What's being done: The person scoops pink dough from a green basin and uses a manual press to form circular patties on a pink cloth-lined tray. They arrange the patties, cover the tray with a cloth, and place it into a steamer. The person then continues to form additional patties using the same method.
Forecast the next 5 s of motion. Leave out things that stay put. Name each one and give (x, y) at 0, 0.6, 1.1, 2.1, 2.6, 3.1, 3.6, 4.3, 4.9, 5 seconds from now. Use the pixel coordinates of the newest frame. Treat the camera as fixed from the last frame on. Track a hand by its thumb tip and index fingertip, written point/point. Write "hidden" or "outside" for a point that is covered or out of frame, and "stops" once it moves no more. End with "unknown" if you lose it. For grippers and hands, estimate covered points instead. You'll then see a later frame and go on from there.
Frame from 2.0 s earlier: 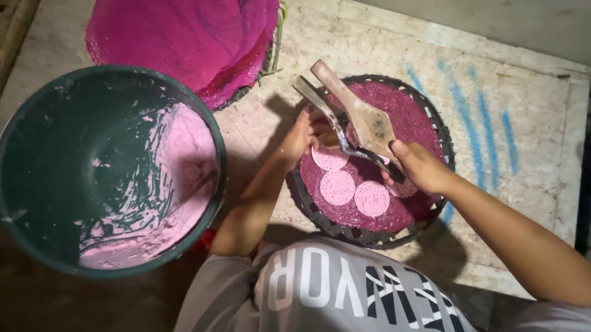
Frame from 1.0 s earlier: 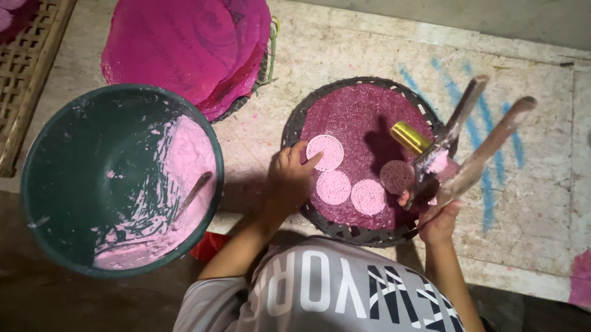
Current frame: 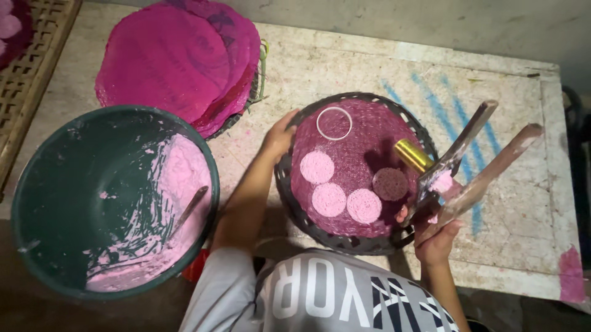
wooden dough press with brass nozzle: (445, 184) (425, 176) (425, 177) (412, 175) (404, 175) (331, 188) (299, 168) (296, 161) (305, 157) (307, 157)
white ring mold: (334, 124) (334, 124) (304, 158) (305, 181) (303, 176) (303, 182) stops
left hand: (297, 127)/(295, 108) (298, 188)/(296, 176) (302, 186)/(297, 172) (296, 206)/(264, 173) (300, 206)/(305, 190) (248, 145)/(282, 133) (226, 140)/(243, 146) (229, 129)/(244, 137) (241, 126)/(255, 133) (242, 128)/(256, 135)
right hand: (462, 226)/(417, 200) (445, 215)/(406, 191) (446, 218)/(403, 203) (433, 214)/(395, 188) (426, 213)/(390, 190) (365, 183)/(358, 213) (324, 172)/(345, 192) (320, 170)/(336, 181) (327, 163)/(346, 174) (329, 162)/(350, 173)

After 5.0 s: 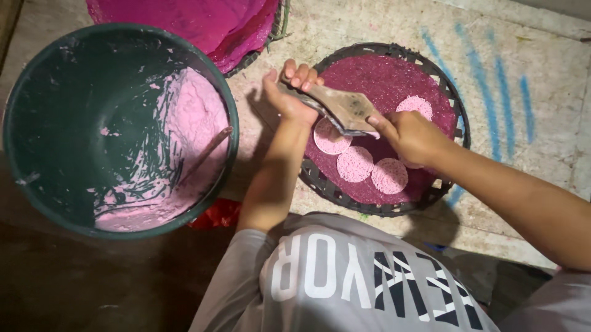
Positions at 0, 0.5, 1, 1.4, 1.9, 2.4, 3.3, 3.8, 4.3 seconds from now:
wooden dough press with brass nozzle: (344, 111) (380, 102) (483, 143) (456, 136) (312, 292) (138, 290) (93, 207) (74, 187) (66, 196)
white ring mold: (332, 136) (332, 136) (337, 138) (341, 92) stops
wooden-handled spatula: (210, 149) (210, 149) (210, 149) (210, 149) (210, 149) (210, 149) (210, 149) (210, 149) (152, 106)
left hand: (273, 67)/(288, 77) (325, 132)/(323, 98) (337, 158)/(338, 105) (388, 160)/(413, 92) (330, 297)/(340, 277) (155, 308)/(168, 292) (117, 231)/(119, 221) (115, 200)/(109, 198) (115, 208)/(106, 201)
right hand: (371, 119)/(387, 135) (421, 131)/(395, 137) (498, 179)/(459, 169) (456, 186)/(451, 186) (398, 310)/(383, 244) (228, 301)/(238, 257) (142, 130)/(114, 122) (192, 149)/(183, 139) (179, 114)/(187, 109)

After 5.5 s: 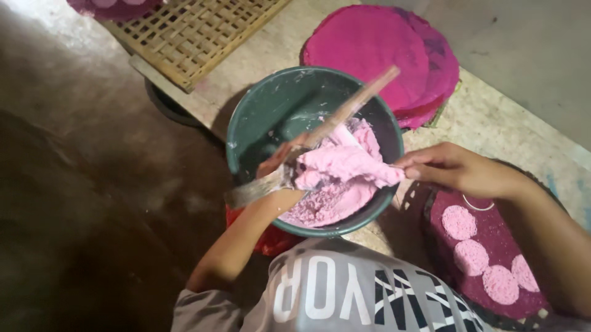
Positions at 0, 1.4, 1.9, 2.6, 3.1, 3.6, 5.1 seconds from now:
wooden dough press with brass nozzle: (303, 159) (303, 163) (308, 161) (268, 132) (256, 119) (260, 113) (366, 215)
wooden-handled spatula: (383, 170) (408, 191) (405, 187) (389, 170) (317, 184) (318, 178) hidden
left hand: (314, 166)/(308, 142) (303, 168)/(299, 146) (310, 177)/(310, 148) (275, 147)/(266, 122) (273, 129)/(255, 106) (270, 133)/(258, 114) (356, 206)/(363, 173)
right hand: (408, 175)/(390, 170) (351, 193)/(335, 176) (351, 186)/(347, 173) (387, 182)/(358, 163) (347, 191)/(329, 168) (338, 188)/(326, 167) (426, 272)/(399, 238)

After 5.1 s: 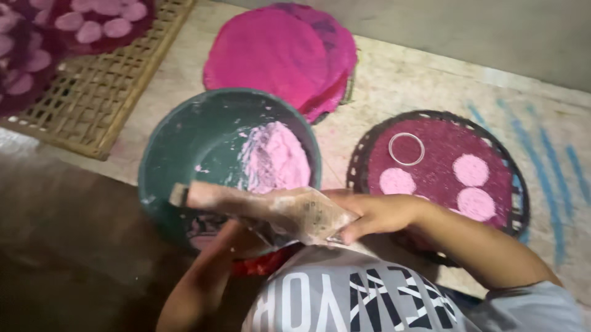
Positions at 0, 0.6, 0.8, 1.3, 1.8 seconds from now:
wooden dough press with brass nozzle: (291, 214) (558, 208) (565, 214) (525, 164) (528, 170)
round black tray lined with pink cloth: (440, 184) (447, 184) (446, 182) (443, 164) (453, 160)
left hand: (291, 205)/(284, 173) (391, 136)/(382, 125) (379, 156)/(376, 144) (384, 197)/(360, 173) (386, 184)/(387, 164)
right hand: (342, 251)/(320, 225) (549, 268)/(543, 237) (558, 272)/(544, 242) (528, 219)/(497, 194) (530, 224)/(501, 198)

